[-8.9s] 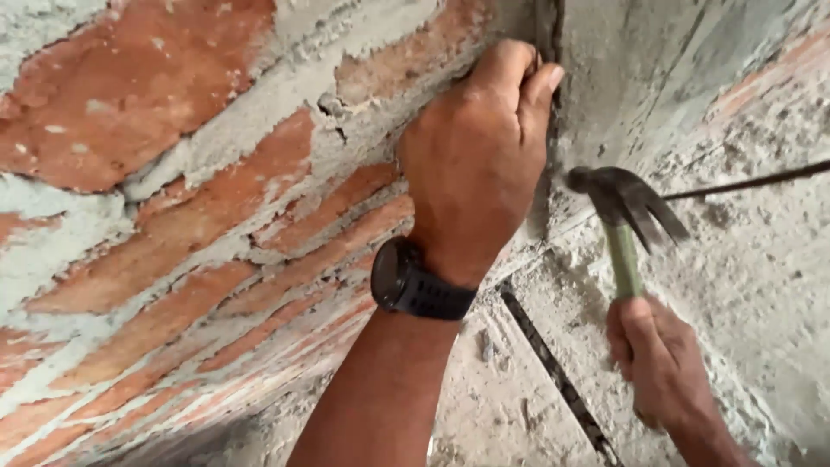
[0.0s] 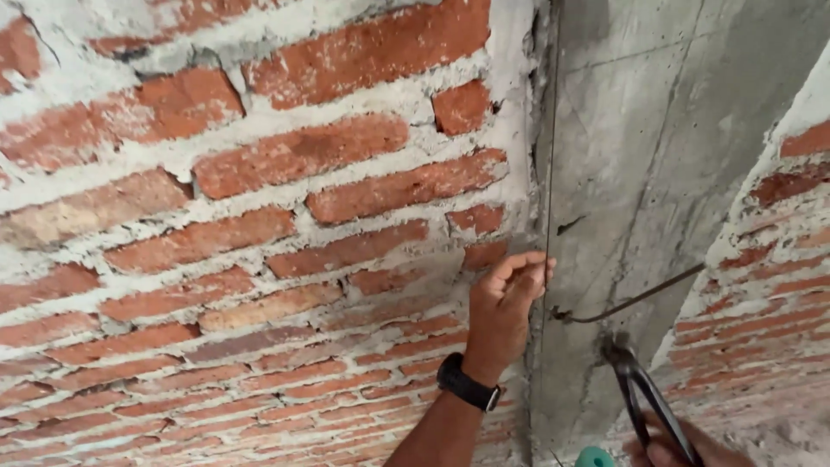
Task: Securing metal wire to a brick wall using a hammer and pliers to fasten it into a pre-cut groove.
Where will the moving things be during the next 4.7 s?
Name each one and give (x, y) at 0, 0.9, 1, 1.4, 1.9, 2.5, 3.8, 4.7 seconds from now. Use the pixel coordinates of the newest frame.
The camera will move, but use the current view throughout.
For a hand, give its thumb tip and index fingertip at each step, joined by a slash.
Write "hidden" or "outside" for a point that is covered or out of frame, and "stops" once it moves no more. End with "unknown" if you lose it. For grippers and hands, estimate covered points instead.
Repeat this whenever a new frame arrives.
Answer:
long steel end-cutting pliers: (645, 400) (587, 343) (587, 339) (587, 341) (600, 344) (607, 350) (677, 361) (676, 356)
thin metal wire: (549, 240) (550, 238) (552, 237) (550, 242) (554, 249) (564, 244) stops
left hand: (537, 272)/(543, 252) (533, 264)/(546, 257) (531, 265)/(547, 258) (534, 269)/(544, 257) (543, 287)/(554, 261) (554, 291)/(584, 270) (538, 279)/(552, 252) (539, 275)/(555, 253)
right hand: (655, 439)/(639, 414) (600, 373)/(581, 370) (598, 368)/(580, 368) (590, 360)/(569, 380) (579, 388)/(599, 405) (589, 411)/(613, 407) (681, 420)/(705, 434) (685, 411)/(713, 420)

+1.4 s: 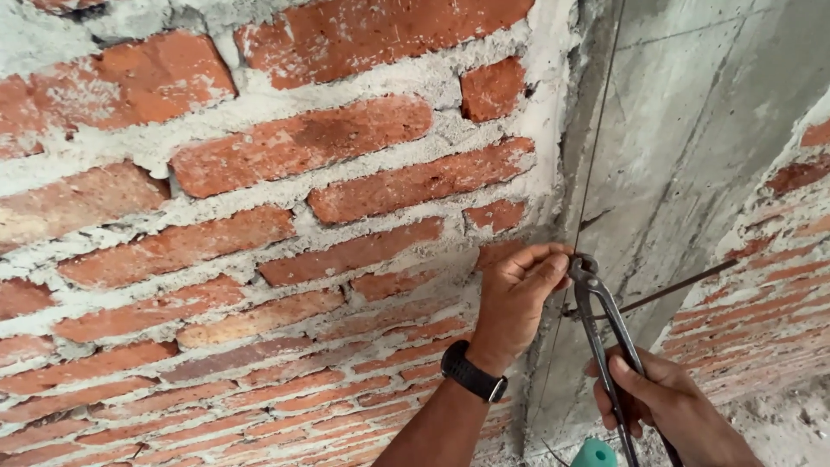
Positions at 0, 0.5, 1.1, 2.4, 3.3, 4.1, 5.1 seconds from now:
long steel end-cutting pliers: (608, 335) (621, 338) (632, 344) (704, 352) (703, 347) (733, 344) (718, 345)
thin metal wire: (578, 233) (585, 241) (595, 235) stops
left hand: (563, 263)/(571, 249) (575, 282)/(583, 254) (590, 286)/(616, 263) (567, 273)/(580, 244) (566, 269)/(583, 245) (575, 269)/(586, 242) (574, 263)/(587, 242)
right hand: (613, 355)/(589, 376) (603, 384)/(622, 400) (621, 408)/(642, 403) (715, 413)/(737, 425) (720, 404)/(747, 412) (758, 403)/(810, 440) (743, 399)/(777, 424)

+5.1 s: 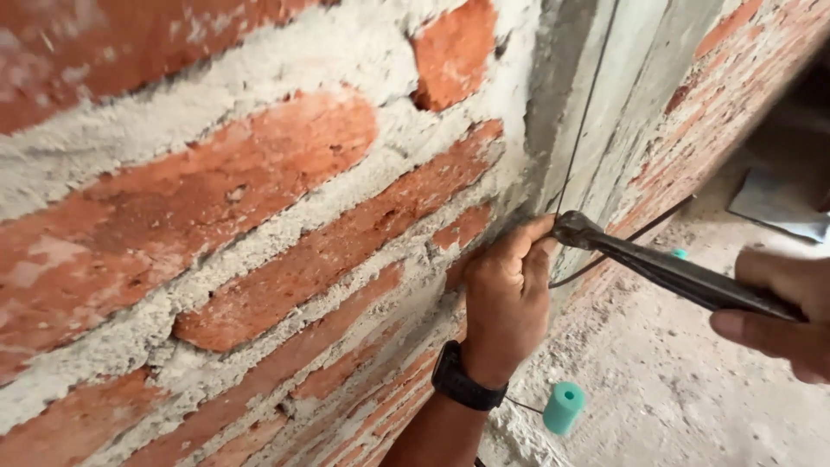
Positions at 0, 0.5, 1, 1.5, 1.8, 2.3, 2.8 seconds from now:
long steel end-cutting pliers: (672, 271) (651, 271) (585, 267) (570, 263) (569, 264) (560, 265) (557, 261)
thin metal wire: (560, 201) (555, 196) (536, 194) (527, 196) stops
left hand: (546, 244)/(551, 215) (558, 240)/(557, 213) (549, 239)/(543, 216) (546, 240)/(536, 223) stops
right hand: (714, 315)/(744, 325) (682, 305)/(686, 323) (615, 303)/(621, 306) (597, 294)/(584, 290) (595, 297)/(579, 285) (587, 295)/(582, 290) (577, 291)/(587, 281)

